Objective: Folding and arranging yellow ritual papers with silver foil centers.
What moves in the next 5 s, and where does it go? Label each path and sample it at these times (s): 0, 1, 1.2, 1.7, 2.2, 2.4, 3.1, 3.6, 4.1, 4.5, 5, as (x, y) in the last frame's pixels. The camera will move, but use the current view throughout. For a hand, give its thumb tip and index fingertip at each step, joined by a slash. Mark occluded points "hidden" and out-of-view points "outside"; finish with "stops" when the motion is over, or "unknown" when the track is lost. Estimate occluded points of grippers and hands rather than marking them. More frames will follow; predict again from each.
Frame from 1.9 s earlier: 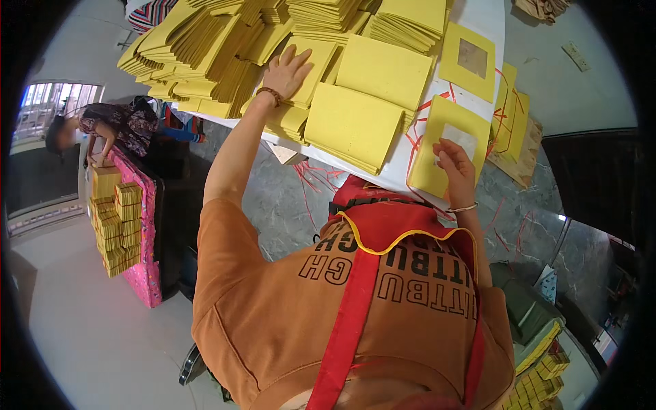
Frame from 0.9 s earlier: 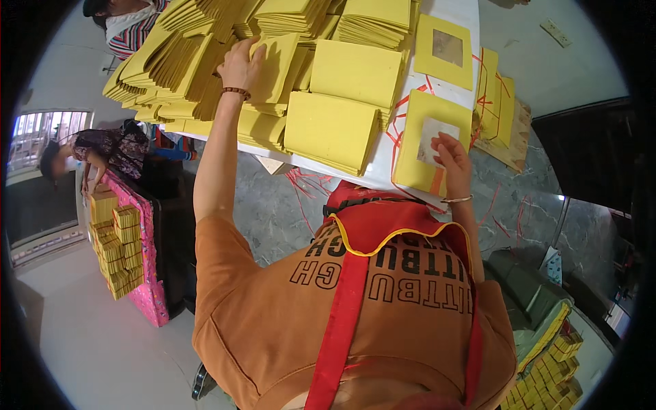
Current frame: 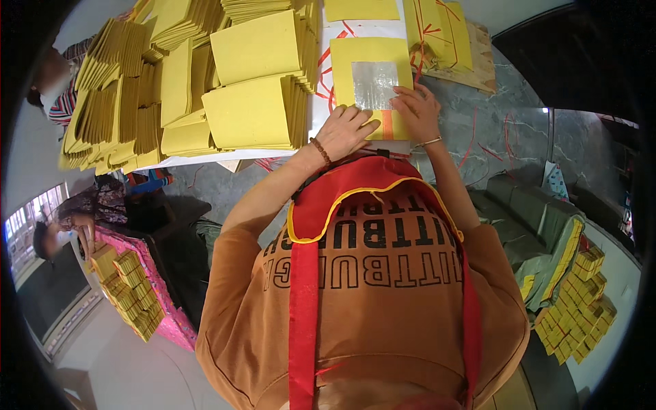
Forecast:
left hand: (367, 141)/(377, 123) (360, 108)/(361, 106) (365, 117)/(373, 107) (367, 142)/(375, 125) (371, 136)/(373, 124) (369, 127)/(368, 122) (365, 125)/(366, 124) stops
right hand: (398, 103)/(398, 98) (407, 108)/(402, 99) (404, 110)/(401, 101) (405, 106)/(401, 99) (406, 106)/(401, 99) (406, 105)/(401, 99) (417, 105)/(411, 100) (412, 106)/(411, 100) (412, 105)/(410, 99) (412, 104)/(412, 98) (413, 115)/(414, 104)

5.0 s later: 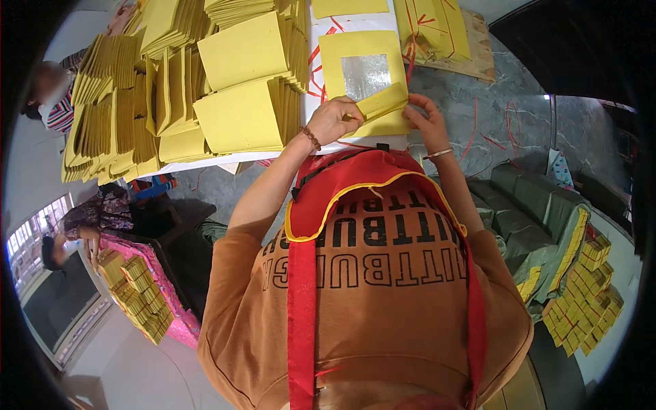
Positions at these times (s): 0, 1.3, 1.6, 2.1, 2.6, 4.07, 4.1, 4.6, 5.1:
yellow paper sheets with silver foil: (365, 76) (365, 77) (366, 77) (366, 77) (366, 80) (371, 97) (369, 96) (364, 96) (363, 99)
left hand: (357, 123)/(359, 122) (359, 125)/(360, 125) (359, 126)/(359, 124) (359, 126)/(359, 110) (343, 126)/(350, 108) (345, 108)/(343, 105) (344, 106)/(341, 103) (339, 108)/(330, 96) (332, 111)/(319, 87)
right hand: (407, 108)/(409, 97) (409, 112)/(412, 93) (397, 118)/(409, 87) (392, 109)/(397, 95) (397, 113)/(398, 104) (399, 115)/(401, 96) (399, 112)/(403, 92) (394, 107)/(393, 91) (394, 110)/(394, 96)

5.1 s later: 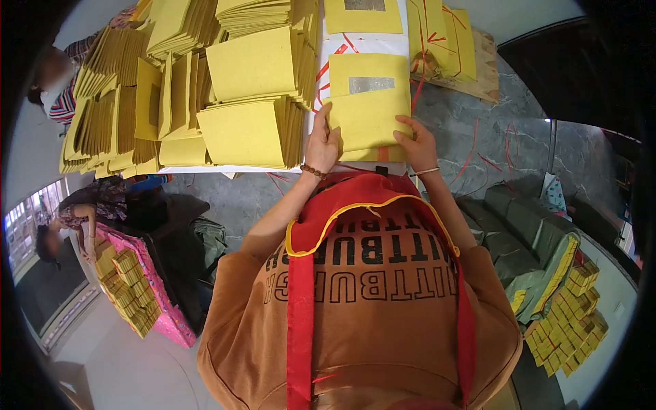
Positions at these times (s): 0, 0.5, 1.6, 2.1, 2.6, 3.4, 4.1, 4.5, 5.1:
folded yellow ritual paper: (149, 99) (149, 99) (149, 99) (149, 99) (149, 99) (149, 99) (149, 99) (149, 101) (182, 88)
yellow paper sheets with silver foil: (367, 120) (372, 119) (362, 118) (371, 119) (401, 140) (384, 135) (354, 112) (334, 84) (189, 94)
left hand: (335, 130)/(324, 105) (369, 131)/(371, 108) (358, 147)/(363, 116) (363, 146)/(371, 122) (378, 155)/(392, 132) (359, 158)/(368, 133) (201, 139)/(171, 140) (127, 154)/(140, 132) (186, 115)/(188, 105)
right hand: (396, 134)/(397, 120) (397, 131)/(398, 119) (364, 124)/(369, 98) (419, 118)/(417, 107) (442, 123)/(415, 108) (419, 114)/(399, 93) (375, 119)/(357, 93) (358, 92)/(343, 72) (202, 85)/(199, 78)

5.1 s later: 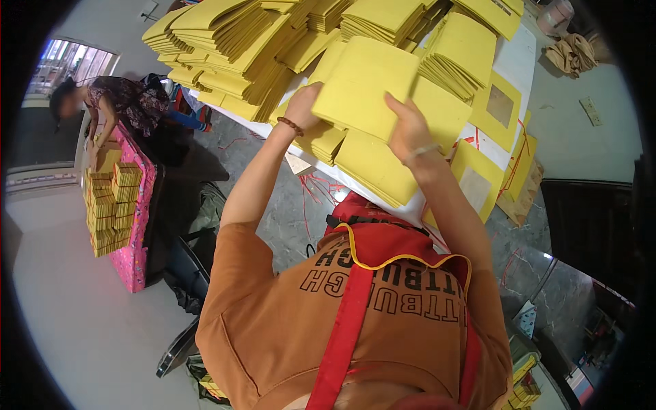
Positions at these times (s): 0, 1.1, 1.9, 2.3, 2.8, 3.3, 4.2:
yellow paper sheets with silver foil: (366, 87) (339, 84) hidden hidden hidden hidden hidden
stack of folded yellow papers: hidden (338, 89) (315, 55) (449, 94) (491, 202) (479, 206) (488, 196)
left hand: (332, 97)/(335, 90) (326, 70)/(314, 67) (287, 51)/(307, 47) (428, 135)/(427, 100) (472, 215)/(490, 172) (455, 209)/(459, 176) (467, 190)/(462, 169)
right hand: (389, 93)/(380, 82) (333, 95)/(346, 90) (350, 77)/(369, 69) (450, 156)/(475, 112) (498, 224)/(508, 198) (481, 237)/(513, 195) (493, 209)/(492, 199)

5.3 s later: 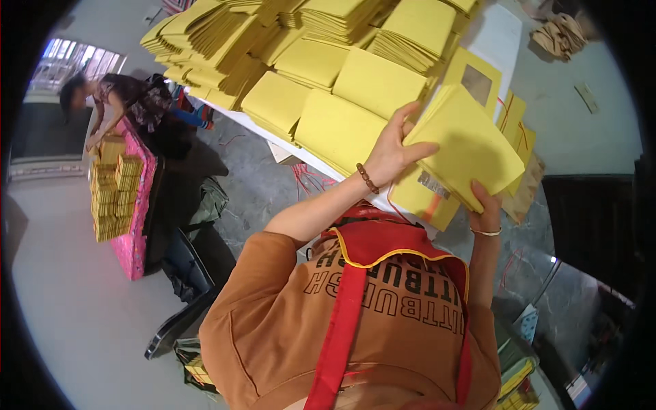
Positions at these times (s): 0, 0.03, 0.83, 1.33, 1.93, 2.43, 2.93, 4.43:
stack of folded yellow papers: (464, 146) (462, 141) (286, 58) (297, 74) (300, 72) (299, 65) stops
yellow paper sheets with silver foil: (430, 190) (430, 190) (430, 190) (430, 190) (430, 190) (430, 190) (443, 172) (447, 169)
left hand: (434, 147)/(419, 106) (426, 143)/(411, 104) (263, 59)/(274, 56) (283, 67)/(282, 68) (283, 65)/(278, 61) (374, 124)/(381, 106) (408, 209)/(424, 198) (418, 181)/(416, 182)
right hand: (474, 179)/(480, 159) (473, 175)/(478, 154) (404, 157)/(408, 135) (421, 168)/(423, 156) (437, 177)/(439, 165) (457, 185)/(462, 177) (444, 190)/(442, 184) (441, 200)/(447, 182)

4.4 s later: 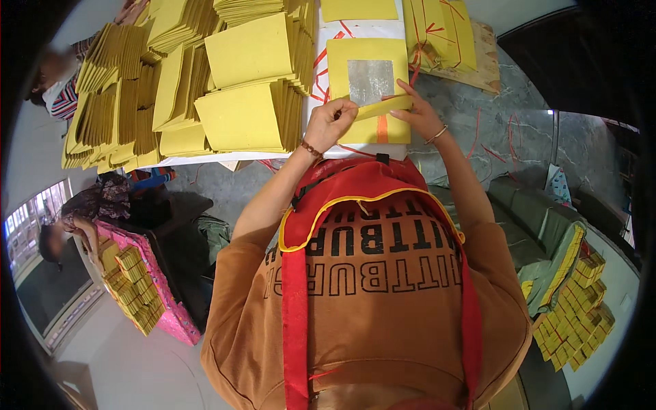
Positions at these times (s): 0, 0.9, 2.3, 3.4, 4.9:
yellow paper sheets with silver foil: (370, 83) (372, 107) (370, 96) (370, 93) (189, 79)
left hand: (354, 111)/(354, 112) (343, 137)/(347, 125) (360, 113)/(352, 90) (379, 118)/(377, 97) (165, 96)/(163, 81)
right hand: (393, 114)/(389, 93) (405, 145)/(398, 136) (395, 97)/(401, 81) (390, 109)/(389, 89) outside

